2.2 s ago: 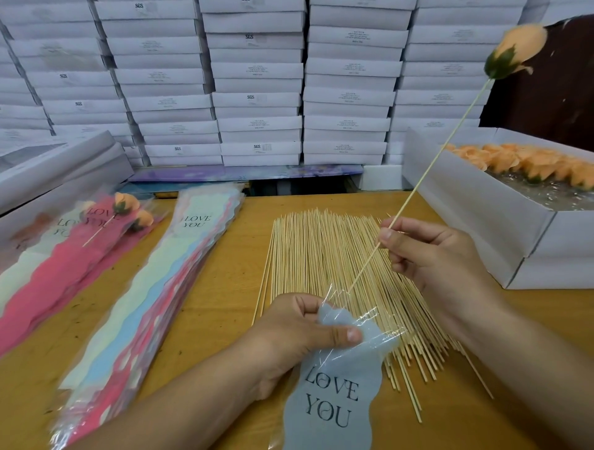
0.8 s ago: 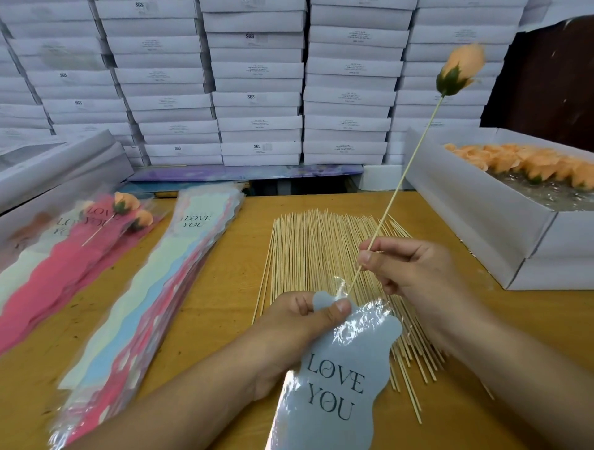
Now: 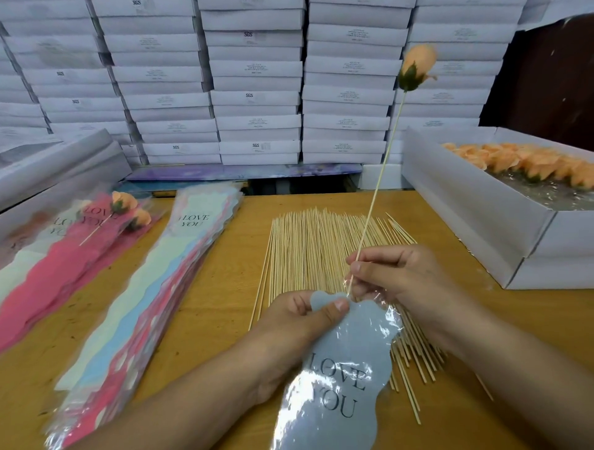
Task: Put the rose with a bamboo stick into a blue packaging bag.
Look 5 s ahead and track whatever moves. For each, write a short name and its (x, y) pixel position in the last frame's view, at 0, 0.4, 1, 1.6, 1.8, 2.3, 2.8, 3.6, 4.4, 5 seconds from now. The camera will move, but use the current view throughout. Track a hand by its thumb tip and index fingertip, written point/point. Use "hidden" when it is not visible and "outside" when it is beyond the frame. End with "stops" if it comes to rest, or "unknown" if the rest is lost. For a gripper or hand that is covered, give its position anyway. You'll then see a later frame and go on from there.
orange rose on a bamboo stick: (388, 153) (404, 130) (388, 163) (372, 158) (369, 158) (367, 132) (346, 137) (357, 141) (342, 155) (368, 139)
blue LOVE YOU packaging bag: (336, 385) (329, 382) (332, 368) (346, 373) (340, 374) (326, 387) (324, 390) (325, 386) (300, 380) (306, 383)
left hand: (346, 303)/(353, 313) (334, 294)/(340, 310) (316, 275)/(328, 289) (310, 276)/(323, 278) (319, 281)/(325, 282) (336, 300)/(319, 287) (337, 303)/(323, 289) (328, 294)/(320, 291) (312, 274)/(305, 275) (318, 286)/(309, 282)
right hand: (349, 269)/(344, 267) (377, 243)/(369, 239) (353, 266)/(350, 271) (346, 275)/(340, 274) (346, 277)/(340, 274) (336, 223)/(339, 238) (318, 237)/(320, 251) (331, 237)/(333, 252) (325, 266)/(325, 270) (346, 237)/(345, 248)

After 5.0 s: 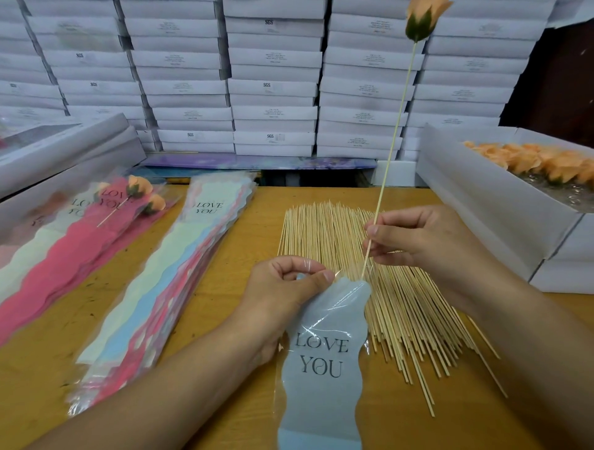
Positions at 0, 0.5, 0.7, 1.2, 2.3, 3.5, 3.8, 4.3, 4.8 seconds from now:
orange rose on a bamboo stick: (395, 132) (404, 129) (402, 130) (392, 134) (399, 131) (391, 131) (373, 140) (358, 162) (350, 163)
left hand: (336, 277)/(326, 272) (341, 280)/(321, 268) (342, 281)/(323, 268) (340, 283)/(323, 271) (340, 285)/(323, 273) (350, 279)/(346, 274) (350, 289)/(344, 275) (351, 292)/(340, 271) (359, 298)/(351, 272)
right hand: (366, 229)/(364, 241) (373, 224)/(368, 229) (372, 223)/(368, 226) (368, 229)/(364, 236) (370, 225)/(365, 231) (359, 240)/(355, 243) (350, 247)/(347, 250) (337, 257)/(337, 255) (344, 208)/(339, 210)

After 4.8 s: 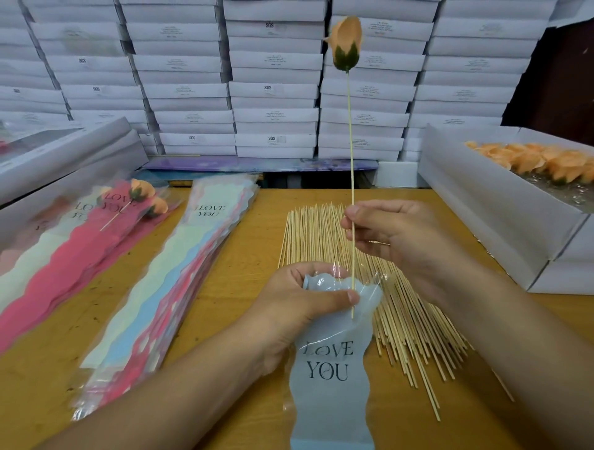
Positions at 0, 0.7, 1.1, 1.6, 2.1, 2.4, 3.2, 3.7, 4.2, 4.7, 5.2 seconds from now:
orange rose on a bamboo stick: (352, 165) (366, 194) (369, 198) (352, 254) (381, 267) (365, 287) (358, 306) (364, 316) (350, 323) (352, 325) (346, 328)
blue LOVE YOU packaging bag: (330, 376) (339, 379) (336, 381) (331, 374) (353, 385) (349, 378) (343, 373) (344, 378) (332, 370) (337, 369) (333, 368)
left hand: (362, 301)/(354, 274) (365, 301)/(352, 272) (363, 306)/(353, 277) (357, 293)/(340, 262) (383, 323)/(367, 292) (375, 312)/(371, 282) (366, 299)/(361, 273) (371, 312)/(365, 282) (353, 297)/(340, 269) (354, 299)/(335, 263) (351, 279)/(332, 262)
right hand: (346, 210)/(341, 212) (352, 202)/(348, 210) (361, 205)/(351, 211) (344, 239)/(336, 240) (386, 202)/(382, 204) (355, 235)/(351, 239) (348, 252)/(337, 252) (372, 205)/(362, 189) (351, 239)/(336, 232) (351, 241)/(339, 231) (348, 242)/(335, 236)

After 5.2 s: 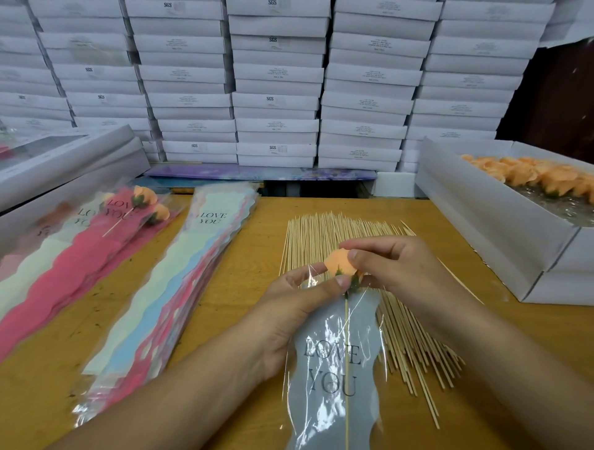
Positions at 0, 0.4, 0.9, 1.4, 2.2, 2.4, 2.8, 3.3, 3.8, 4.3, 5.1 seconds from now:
orange rose on a bamboo stick: (347, 336) (338, 347) (336, 359) (342, 350) (344, 343) (338, 344) (333, 344) (332, 328) (367, 277) (349, 263) (361, 238)
blue LOVE YOU packaging bag: (334, 376) (328, 375) (327, 376) (334, 369) (339, 364) (331, 362) (327, 362) (333, 362) (357, 323) (345, 314) (352, 298)
left hand: (352, 288)/(333, 271) (347, 275)/(327, 262) (341, 284)/(324, 261) (323, 271)/(316, 252) (340, 275)/(327, 271) (334, 279)/(321, 261) (331, 279)/(314, 257) (303, 252)/(300, 249) (362, 308)/(363, 301) (358, 305)/(357, 293) (368, 324)/(370, 308)
right hand: (349, 252)/(337, 245) (351, 235)/(325, 258) (346, 244)/(326, 255) (325, 281)/(329, 259) (342, 265)/(339, 267) (336, 267)/(332, 273) (323, 276)/(320, 286) (309, 333)/(302, 322) (351, 257)/(344, 253) (346, 267)/(343, 267) (353, 263)/(347, 254)

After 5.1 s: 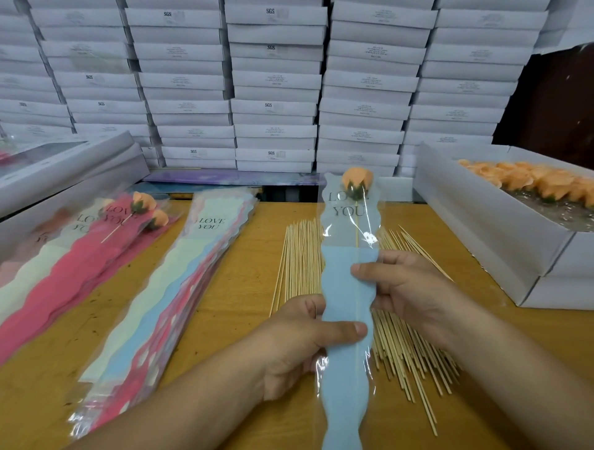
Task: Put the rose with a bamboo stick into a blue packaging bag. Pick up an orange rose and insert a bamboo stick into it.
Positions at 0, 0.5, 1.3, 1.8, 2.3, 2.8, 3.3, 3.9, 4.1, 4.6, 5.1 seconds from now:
orange rose on a bamboo stick: (357, 243) (366, 241) (163, 186) (122, 204) (79, 224) stops
blue LOVE YOU packaging bag: (348, 304) (353, 301) (112, 235) (74, 252) (34, 271) stops
left hand: (365, 330)/(367, 314) (369, 351)/(368, 329) (120, 253)/(127, 237) unknown
right hand: (350, 268)/(344, 260) (356, 260)/(351, 254) (387, 237)/(364, 248) (384, 242)/(367, 249) (387, 241)/(374, 245) (382, 251)/(369, 248) (393, 227)/(385, 217) unknown

